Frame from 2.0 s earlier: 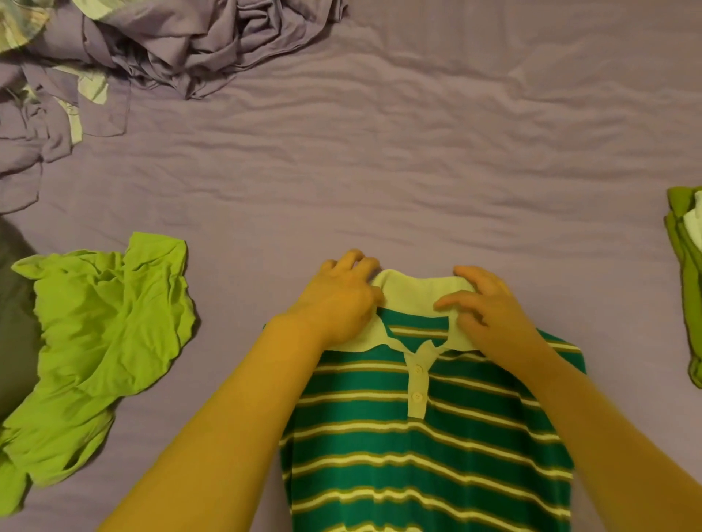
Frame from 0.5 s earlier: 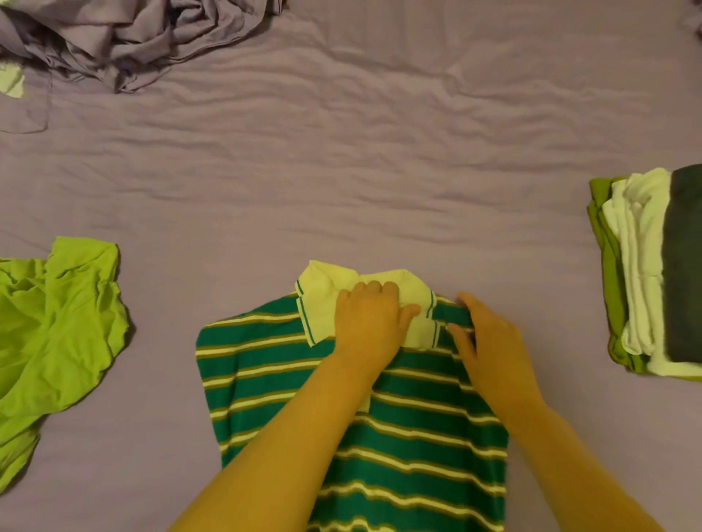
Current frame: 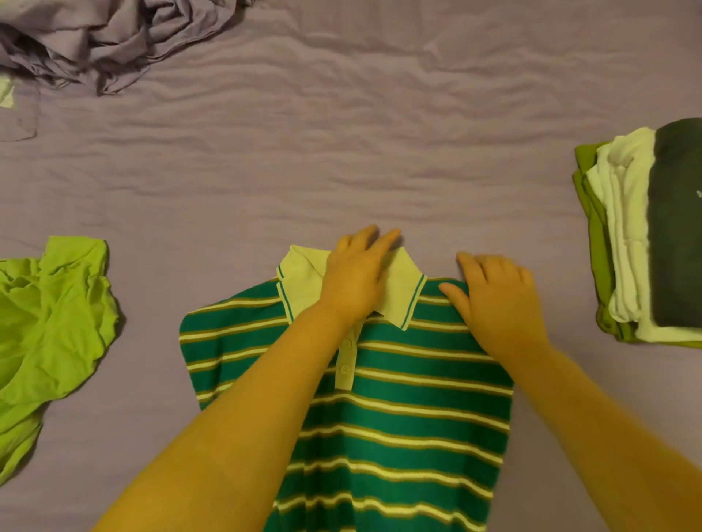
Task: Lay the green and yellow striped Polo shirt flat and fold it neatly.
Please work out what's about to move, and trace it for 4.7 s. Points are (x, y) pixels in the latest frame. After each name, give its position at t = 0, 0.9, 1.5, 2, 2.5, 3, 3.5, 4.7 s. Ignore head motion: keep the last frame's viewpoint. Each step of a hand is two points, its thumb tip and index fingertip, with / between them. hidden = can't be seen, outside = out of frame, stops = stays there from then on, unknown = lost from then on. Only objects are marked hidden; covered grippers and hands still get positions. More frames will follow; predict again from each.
green and yellow striped polo shirt: (367, 444) (361, 452) (362, 477) (356, 510) (358, 480) (359, 489) (359, 417) (360, 352)
left hand: (378, 267)/(393, 230) (353, 529)/(343, 473) outside outside outside outside (257, 383)/(271, 357) (327, 399)/(310, 350)
right hand: (444, 281)/(468, 263) (386, 528)/(388, 471) outside outside outside outside (407, 385)/(397, 368) (475, 399)/(463, 335)

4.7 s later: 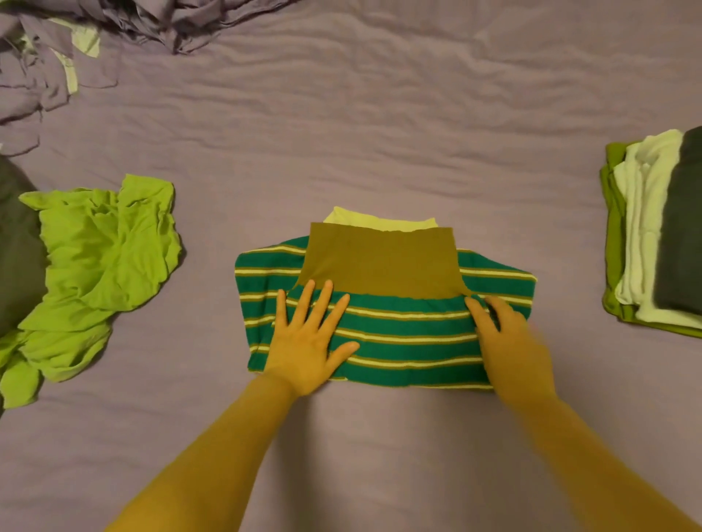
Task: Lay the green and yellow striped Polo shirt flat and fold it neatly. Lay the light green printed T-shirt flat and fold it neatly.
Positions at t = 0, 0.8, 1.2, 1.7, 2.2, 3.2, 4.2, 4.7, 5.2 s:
green and yellow striped polo shirt: (386, 305) (374, 299) (336, 306) (319, 298) (332, 306) (561, 251) outside (698, 221) (698, 221)
left hand: (355, 339)/(341, 299) (516, 383)/(503, 373) (395, 338)/(387, 343) (241, 349)/(234, 354) (278, 283)/(258, 288) (525, 203)/(524, 219) (675, 235)/(627, 230) (671, 327)/(618, 280) outside
right hand: (482, 356)/(479, 301) (494, 309)/(496, 262) (387, 280)/(395, 215) (227, 297)/(235, 238) (350, 297)/(385, 282) outside outside outside outside/(534, 526)

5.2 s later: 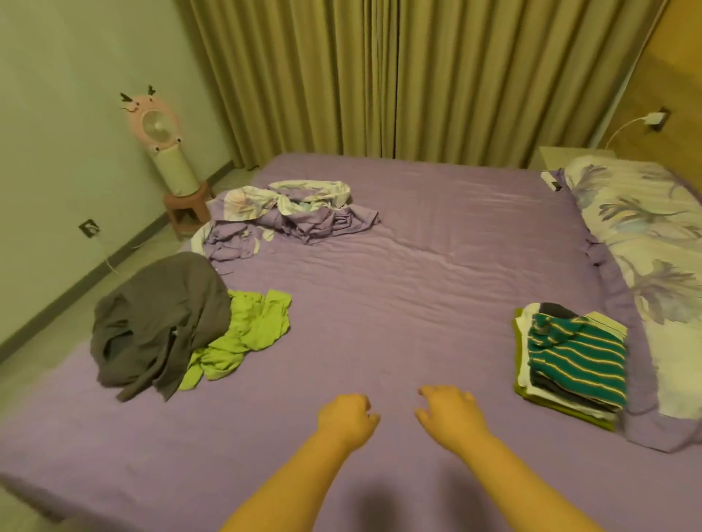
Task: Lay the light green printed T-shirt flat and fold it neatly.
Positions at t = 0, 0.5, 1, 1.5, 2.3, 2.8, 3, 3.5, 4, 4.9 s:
light green printed T-shirt: (244, 329) (244, 329) (244, 329) (244, 329) (255, 320) (243, 315) (228, 319) (201, 286) (204, 295) (130, 306)
left hand: (376, 409)/(365, 402) (110, 518)/(112, 501) (64, 500)/(74, 488) (131, 401)/(137, 400) (225, 341)/(228, 326) (220, 320)/(223, 319) (212, 280)/(212, 286) (160, 182)/(165, 195) (88, 140)/(94, 161) (30, 105)/(33, 123)
right hand: (415, 403)/(418, 383) (163, 501)/(188, 460) (138, 478)/(159, 445) (193, 380)/(206, 364) (232, 340)/(243, 331) (241, 312)/(243, 316) (232, 277)/(234, 280) (193, 191)/(198, 200) (119, 116)/(120, 125) (17, 160)/(53, 145)

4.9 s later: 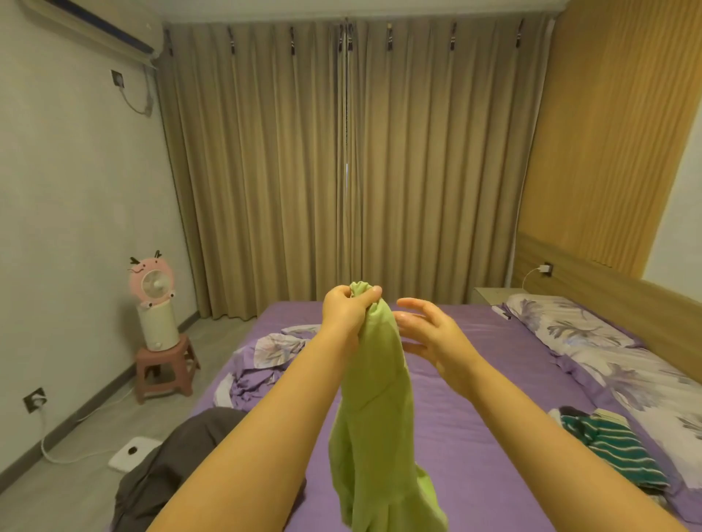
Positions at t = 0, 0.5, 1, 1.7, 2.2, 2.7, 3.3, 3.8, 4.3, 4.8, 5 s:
light green printed T-shirt: (378, 428) (382, 441) (404, 467) (505, 446) (542, 431) (548, 464) (529, 455) (520, 482) (497, 438) (528, 441) (532, 441)
left hand: (380, 288)/(372, 297) (347, 309)/(317, 322) (390, 363)/(392, 338) (417, 318)/(416, 310) (459, 320)/(462, 332) (531, 365)/(514, 331) (473, 338)/(470, 327) (518, 353)/(511, 359) (458, 278)/(452, 282) (419, 284)/(418, 288) (432, 290)/(435, 295)
right hand: (394, 318)/(393, 309) (405, 318)/(394, 319) (412, 321)/(398, 329) (525, 309)/(512, 319) (547, 330)/(533, 342) (534, 342)/(522, 323) (537, 343)/(531, 346) (512, 383)/(507, 373) (531, 410)/(529, 408) (570, 365)/(566, 353) (576, 343)/(587, 341)

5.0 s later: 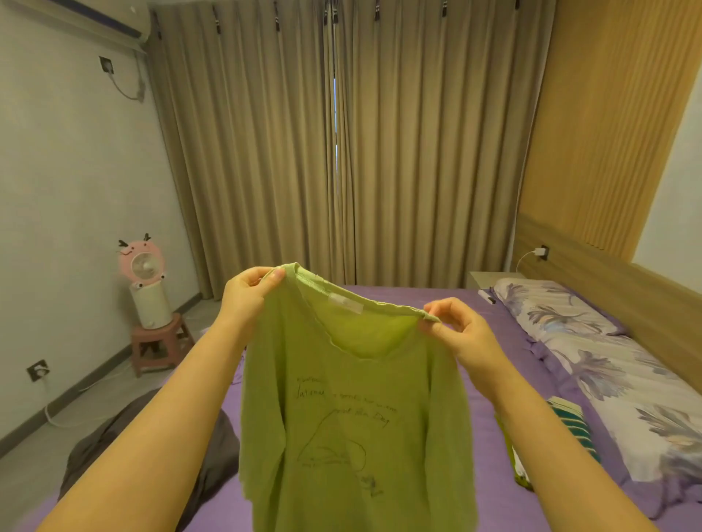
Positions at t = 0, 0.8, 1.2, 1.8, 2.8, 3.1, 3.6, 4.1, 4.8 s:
light green printed T-shirt: (356, 422) (377, 417) (362, 476) (348, 485) (360, 477) (369, 447) (371, 472) (364, 484) (361, 478)
left hand: (282, 268)/(285, 273) (274, 266)/(282, 271) (307, 383)/(296, 387) (312, 414)/(306, 423) (328, 407)/(327, 410) (327, 380)/(325, 383) (380, 450)/(377, 449) outside/(348, 524) outside
right hand: (419, 324)/(427, 322) (460, 320)/(441, 316) (408, 381)/(421, 385) (408, 423)/(407, 427) (402, 442)/(405, 449) (432, 401)/(437, 404) (393, 455)/(396, 449) (401, 529)/(407, 517) outside

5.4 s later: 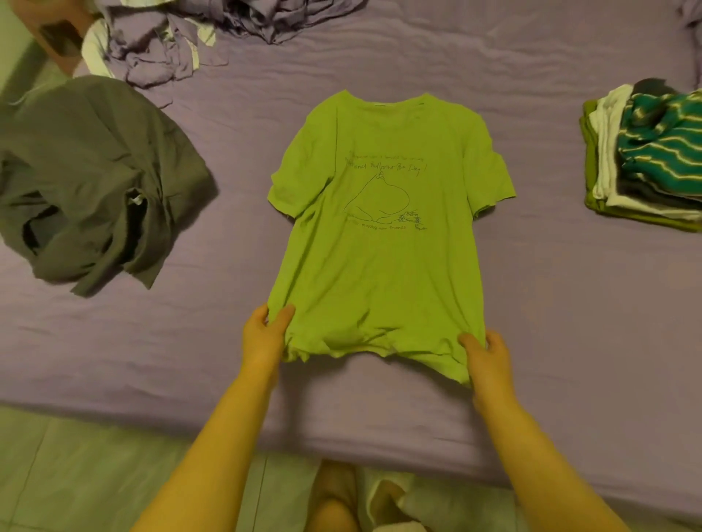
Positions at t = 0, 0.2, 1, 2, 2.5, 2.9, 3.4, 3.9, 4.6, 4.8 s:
light green printed T-shirt: (384, 236) (387, 249) (397, 254) (387, 267) (393, 258) (396, 254) (384, 242) (385, 217) (410, 183) (408, 176)
left hand: (293, 308)/(290, 310) (296, 338)/(275, 323) (334, 368)/(331, 350) (253, 369)/(257, 362) (480, 373)/(472, 364) (474, 377)/(482, 362) (458, 262)/(464, 245) (474, 200)/(464, 182) (520, 145)/(506, 129) (495, 122)/(495, 102)
right hand: (459, 337)/(465, 327) (476, 366)/(487, 345) (473, 392)/(468, 380) (510, 386)/(499, 381) (498, 394)/(500, 393) (508, 391)/(512, 377) (473, 284)/(473, 264) (497, 179)/(515, 172) (555, 121)/(558, 115) (537, 134)/(551, 124)

